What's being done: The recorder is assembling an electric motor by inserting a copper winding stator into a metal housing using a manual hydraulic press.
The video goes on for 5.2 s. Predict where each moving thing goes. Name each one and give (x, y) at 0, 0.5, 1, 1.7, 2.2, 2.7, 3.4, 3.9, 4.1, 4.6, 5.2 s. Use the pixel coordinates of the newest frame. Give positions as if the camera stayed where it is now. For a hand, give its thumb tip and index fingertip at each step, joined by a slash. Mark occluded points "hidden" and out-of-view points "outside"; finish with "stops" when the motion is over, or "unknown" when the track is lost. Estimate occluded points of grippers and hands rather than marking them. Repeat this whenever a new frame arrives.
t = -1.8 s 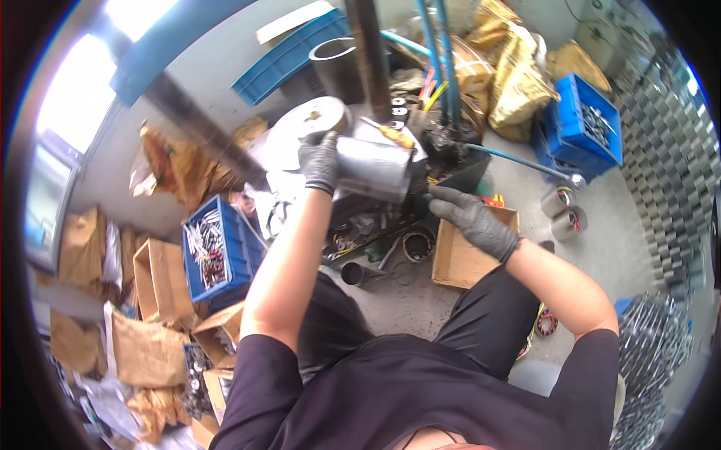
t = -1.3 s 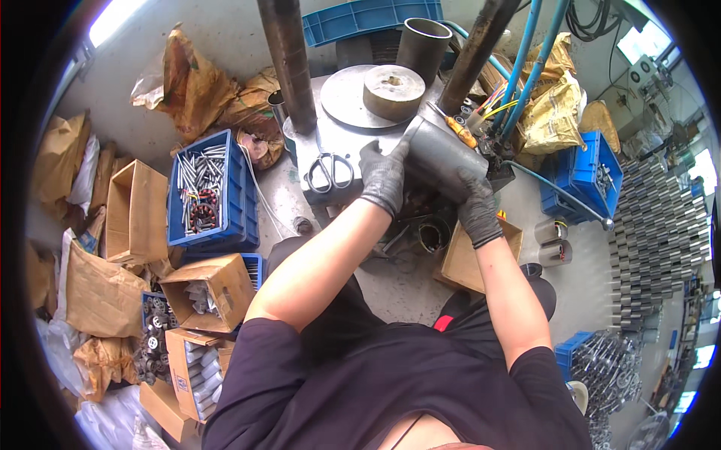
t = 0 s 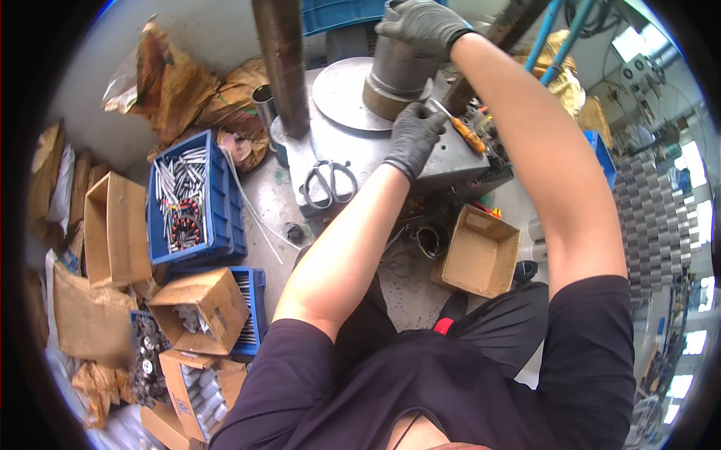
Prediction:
copper-wound stator with colored wires: hidden hidden (500, 351) (500, 351) (475, 327) (483, 311) (509, 246) (436, 255) (406, 244) (397, 235) (394, 240)
left hand: (439, 115)/(434, 118) (450, 180)/(445, 176) (471, 234)/(471, 233) (449, 238)/(449, 233) (418, 246)/(418, 237) (458, 252)/(458, 240) (500, 244)/(514, 222) (450, 230)/(447, 229) (426, 214)/(427, 216) (410, 194)/(413, 195) (422, 193)/(424, 192)
right hand: (385, 27)/(392, 23) (584, 294)/(583, 282) (568, 401)/(575, 390) (574, 334)/(576, 333) (476, 322)/(477, 323) (517, 318)/(516, 317) (538, 236)/(531, 232) (462, 223)/(456, 225) (411, 246)/(399, 251) (401, 242)/(393, 241) (451, 291)/(451, 282)

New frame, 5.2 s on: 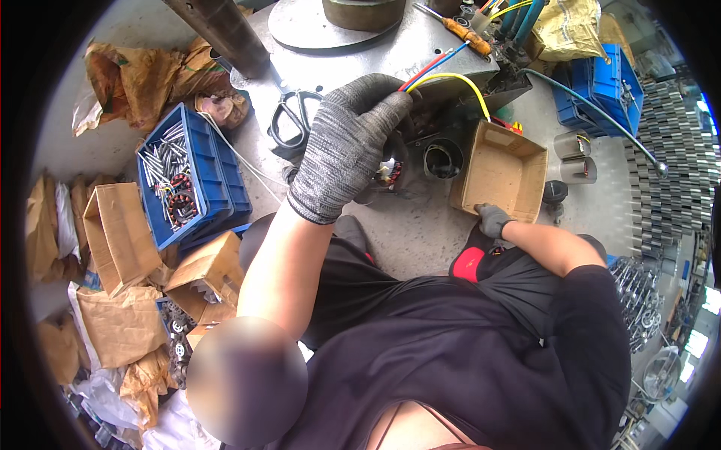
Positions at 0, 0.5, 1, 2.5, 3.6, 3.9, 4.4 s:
copper-wound stator with colored wires: (384, 166) (382, 190) hidden (458, 205) (450, 203) (451, 203) (445, 205)
empty open cardboard box: (502, 174) (491, 187) stops
black-handled scissors: (292, 115) (292, 115) (292, 115) (495, 220) (506, 219) (490, 218) (506, 211)
left hand: (408, 99)/(413, 99) (433, 98)/(430, 98) (376, 82)/(369, 63) (485, 168)/(484, 170) (484, 186)/(480, 184) (487, 188)/(481, 182) (476, 202)/(472, 194)
right hand: (475, 215)/(474, 205) (452, 194)/(448, 183) (384, 123)/(381, 109) (487, 217)/(473, 208) (497, 211)/(491, 213) (477, 215)/(480, 207) (495, 208)/(492, 215)

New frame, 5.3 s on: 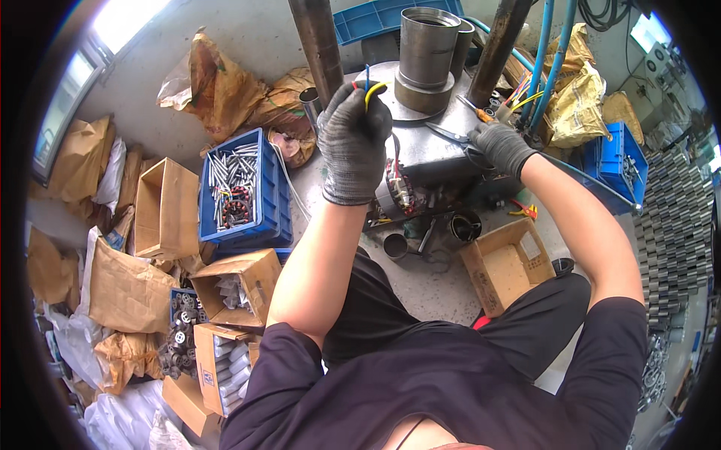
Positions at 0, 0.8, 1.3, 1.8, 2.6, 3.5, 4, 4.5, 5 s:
copper-wound stator with colored wires: (394, 189) (375, 156) (368, 152) (389, 137) (411, 133) (412, 130) (418, 129) (426, 128) (406, 130)
empty open cardboard box: (509, 265) (511, 262) (523, 257) (506, 239) stops
left hand: (363, 92)/(376, 86) (291, 92)/(300, 85) (343, 138)/(331, 136) (369, 126)/(362, 111) (398, 134)/(399, 104) (392, 132)/(403, 101) (400, 139)/(411, 100) (408, 133)/(405, 105) (387, 120)/(398, 102)
right hand: (486, 149)/(480, 141) (481, 273)/(481, 268) (508, 252)/(508, 252) (507, 145)/(510, 136) (485, 158)/(480, 146) (482, 238)/(478, 236) (472, 230)/(471, 224) (473, 211)/(475, 203) (503, 163)/(494, 156)

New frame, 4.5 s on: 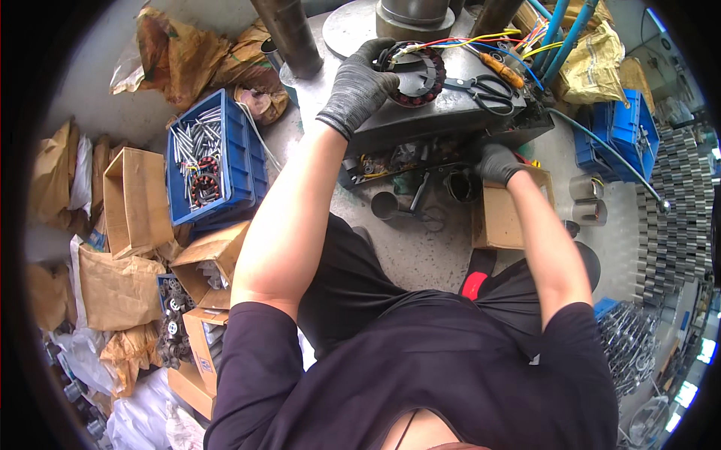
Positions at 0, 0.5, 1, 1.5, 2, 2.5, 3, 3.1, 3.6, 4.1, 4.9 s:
copper-wound stator with colored wires: (411, 74) (385, 78) (378, 78) (389, 79) (390, 76) (426, 80) (427, 80) (433, 84) (418, 79) (417, 87) (419, 91)
knife with pale blue handle: hidden (473, 123) (496, 142) (490, 155) (500, 144) (477, 103) (469, 79) (472, 84) (475, 88) hidden hidden
left hand: (389, 81)/(383, 47) (360, 68)/(373, 44) (351, 74)/(362, 46) (375, 62)/(392, 40) (383, 95)/(369, 49) (429, 110)/(429, 52) (424, 103)/(429, 44) (417, 97)/(429, 45) (410, 94)/(412, 41) (408, 95)/(401, 48) (417, 105)/(416, 51)
right hand: (468, 168)/(470, 158) (517, 126)/(504, 116) (491, 146)/(490, 137) (488, 155)/(484, 142) (510, 136)/(500, 130) (476, 103)/(473, 96) (463, 73)/(469, 73) (469, 75)/(473, 77) (486, 75)/(486, 75) (464, 76)/(468, 77) (464, 68)/(467, 66)

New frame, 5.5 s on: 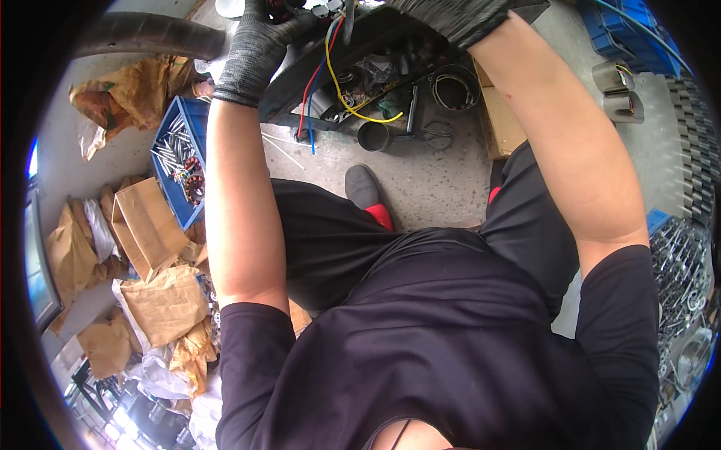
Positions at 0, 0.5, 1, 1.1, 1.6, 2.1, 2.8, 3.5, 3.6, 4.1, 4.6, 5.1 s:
copper-wound stator with colored wires: (321, 7) (305, 3) outside outside outside outside outside outside outside (320, 5) outside outside
left hand: (318, 13)/outside (316, 18)/outside (323, 15)/outside (326, 15)/outside (326, 13)/outside (295, 14)/outside (336, 38)/outside (328, 32)/outside (325, 31)/outside (335, 29)/outside (343, 21)/outside (300, 1)/outside

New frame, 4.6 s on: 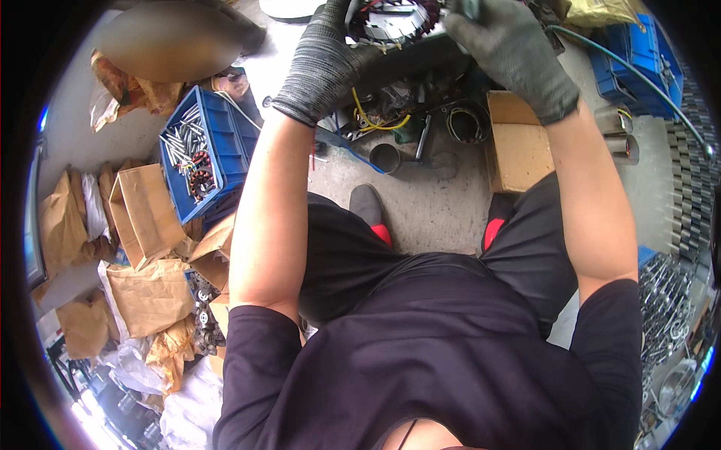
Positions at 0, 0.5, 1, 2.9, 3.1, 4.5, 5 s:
copper-wound stator with colored wires: (394, 17) (400, 15) (383, 17) (368, 22) (362, 21) (460, 52) (461, 56)
knife with pale blue handle: (462, 9) (559, 30) (429, 31) (484, 13) outside hidden hidden
left hand: (409, 46)/outside (374, 16)/outside outside (341, 23)/outside (334, 23)/(321, 3) (449, 50)/(460, 19) (466, 80)/(439, 9)
right hand: (459, 16)/(461, 16) (597, 23)/(572, 5) (437, 32)/(427, 17) (485, 14)/outside (493, 0)/outside (477, 64)/(445, 13) (479, 102)/(454, 24)

